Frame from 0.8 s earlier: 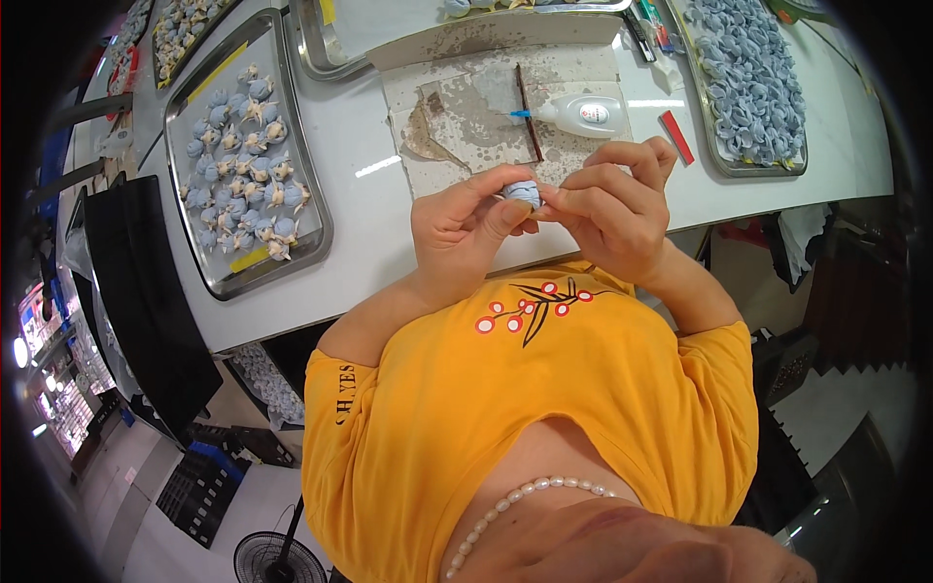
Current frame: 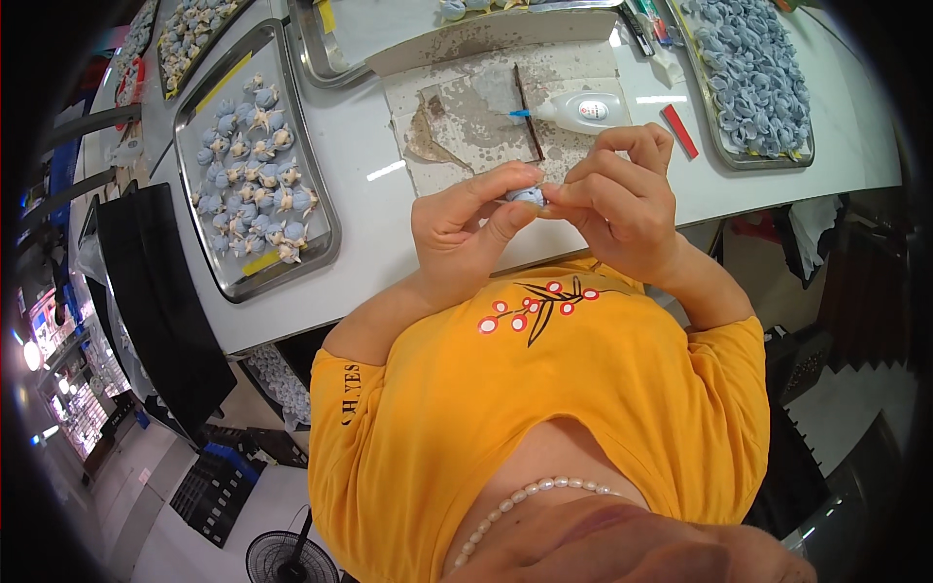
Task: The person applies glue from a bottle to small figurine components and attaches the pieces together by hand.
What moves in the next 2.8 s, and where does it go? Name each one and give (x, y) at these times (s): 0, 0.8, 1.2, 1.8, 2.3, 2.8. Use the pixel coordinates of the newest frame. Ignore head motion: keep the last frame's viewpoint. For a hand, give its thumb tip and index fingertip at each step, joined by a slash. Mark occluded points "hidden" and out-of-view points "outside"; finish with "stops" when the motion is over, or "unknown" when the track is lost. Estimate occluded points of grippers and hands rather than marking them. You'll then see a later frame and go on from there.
small light-blue figurine: (528, 197) (539, 174) (537, 176) (531, 178) (532, 186) (531, 194)
left hand: (527, 214)/(530, 178) (517, 182)/(525, 149) (508, 179)/(520, 152) (519, 188)/(525, 147) (537, 209)/(533, 155) (534, 214)/(539, 177)
right hand: (551, 203)/(563, 194) (542, 193)/(553, 156) (548, 196)/(554, 155) (546, 204)/(553, 164) (554, 205)/(557, 179) (568, 195)/(560, 181)

